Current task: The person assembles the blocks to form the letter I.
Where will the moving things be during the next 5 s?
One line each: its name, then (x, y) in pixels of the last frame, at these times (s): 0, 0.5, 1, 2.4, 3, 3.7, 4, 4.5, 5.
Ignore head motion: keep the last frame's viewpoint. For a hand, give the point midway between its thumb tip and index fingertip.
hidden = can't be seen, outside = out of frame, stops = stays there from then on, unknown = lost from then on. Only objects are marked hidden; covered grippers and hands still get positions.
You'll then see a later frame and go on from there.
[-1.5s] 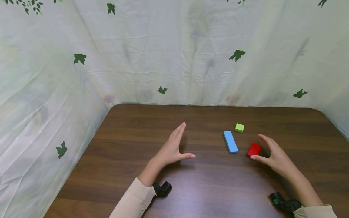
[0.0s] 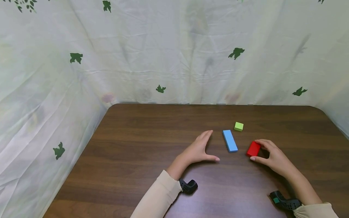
long blue block: (230, 140) (230, 140) (230, 140) (230, 139) (222, 138) (206, 136) (204, 138) stops
left hand: (211, 144) (216, 143) (222, 141) (224, 138) (216, 137) (200, 136) (197, 137) stops

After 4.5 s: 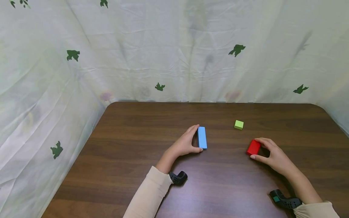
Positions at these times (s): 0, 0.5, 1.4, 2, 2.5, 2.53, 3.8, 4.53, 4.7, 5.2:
red block: (254, 148) (254, 148) (254, 147) (251, 145) (246, 145) (246, 145) (220, 152) (210, 161) (209, 162) (206, 163)
right hand: (247, 148) (247, 148) (248, 148) (246, 146) (241, 145) (240, 145) (215, 153) (204, 162) (203, 162) (200, 164)

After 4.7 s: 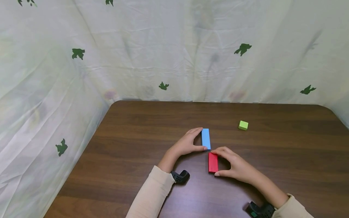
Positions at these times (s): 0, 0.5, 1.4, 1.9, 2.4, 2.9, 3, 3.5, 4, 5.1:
right hand: (207, 163) (204, 164) (203, 162) (204, 161) (204, 160) (203, 161) (204, 161) (204, 161) (203, 161) (209, 151)

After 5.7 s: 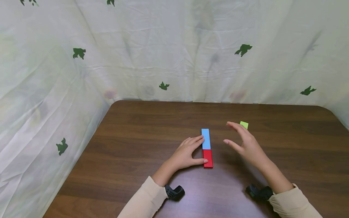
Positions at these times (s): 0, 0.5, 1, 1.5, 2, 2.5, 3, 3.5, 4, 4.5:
small green cube: (244, 125) (244, 125) (244, 125) (244, 125) (244, 125) (243, 126) (241, 125) (237, 121) (229, 115) (220, 114)
right hand: (221, 134) (229, 123) (236, 120) (238, 123) (238, 125) (239, 126) (237, 125) (232, 121) (225, 116) (216, 115)

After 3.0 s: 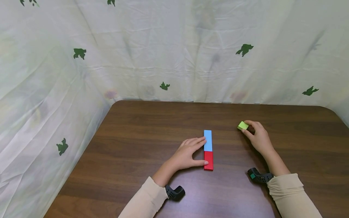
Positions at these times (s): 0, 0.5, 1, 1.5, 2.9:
small green cube: (243, 126) (239, 121) (230, 115) (221, 114) (208, 123)
right hand: (238, 126) (234, 121) (226, 116) (217, 116) (203, 122)

